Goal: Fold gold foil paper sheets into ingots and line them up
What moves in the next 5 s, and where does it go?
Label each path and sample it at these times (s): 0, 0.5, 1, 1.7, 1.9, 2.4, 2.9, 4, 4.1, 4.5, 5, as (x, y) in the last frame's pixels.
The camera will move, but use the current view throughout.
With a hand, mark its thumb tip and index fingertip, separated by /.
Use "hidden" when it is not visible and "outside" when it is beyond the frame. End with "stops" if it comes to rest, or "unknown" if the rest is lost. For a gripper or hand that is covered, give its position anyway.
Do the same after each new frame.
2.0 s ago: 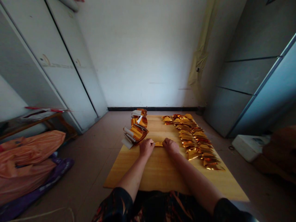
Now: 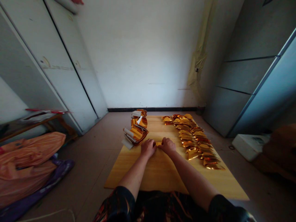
right hand: (160, 146)/(163, 143) (167, 145)/(164, 143) (165, 144)/(164, 142) (167, 147)/(165, 148) (167, 146)/(165, 147) (165, 145)/(164, 144) (166, 144)/(166, 146) (165, 142)/(166, 142) (165, 142)/(166, 143) (166, 143)/(167, 142) (163, 142)/(162, 144)

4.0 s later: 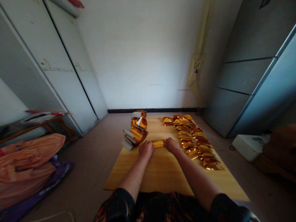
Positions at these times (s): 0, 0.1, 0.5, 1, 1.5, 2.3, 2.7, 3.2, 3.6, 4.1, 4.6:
right hand: (165, 143)/(166, 143) (165, 143)/(166, 144) (166, 144)/(166, 143) (163, 143)/(162, 145) (160, 147)/(162, 145) (166, 145)/(163, 144) (164, 144)/(163, 144) (167, 145)/(164, 145) (166, 146)/(164, 147) (165, 145)/(165, 140) (165, 142)/(165, 136)

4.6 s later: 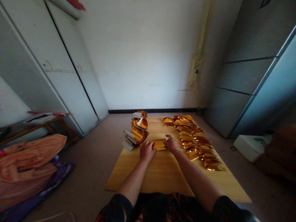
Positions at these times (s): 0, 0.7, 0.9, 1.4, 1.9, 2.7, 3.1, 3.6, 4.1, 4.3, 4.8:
gold foil paper sheet: (160, 145) (159, 146) (159, 145) (159, 146) (158, 148) (159, 149) (159, 149) (158, 151) (160, 152) stops
left hand: (154, 149)/(154, 142) (153, 149)/(153, 144) (153, 149)/(153, 146) (153, 150)/(155, 148) (153, 155)/(157, 150) (154, 150)/(155, 149) (154, 149)/(155, 149) (153, 150)/(157, 147) (154, 151)/(157, 151) stops
right hand: (165, 143)/(166, 136) (167, 146)/(163, 142) (166, 147)/(163, 142) (166, 149)/(163, 148) (164, 153)/(165, 153) (163, 148)/(160, 141) (164, 144)/(161, 143) (162, 149)/(161, 150) (167, 151)/(166, 152) (166, 151)/(162, 151) (167, 153)/(166, 155)

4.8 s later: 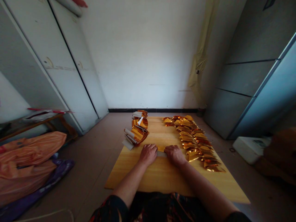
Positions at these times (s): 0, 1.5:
left hand: (156, 152)/(158, 150) (160, 157)/(160, 152)

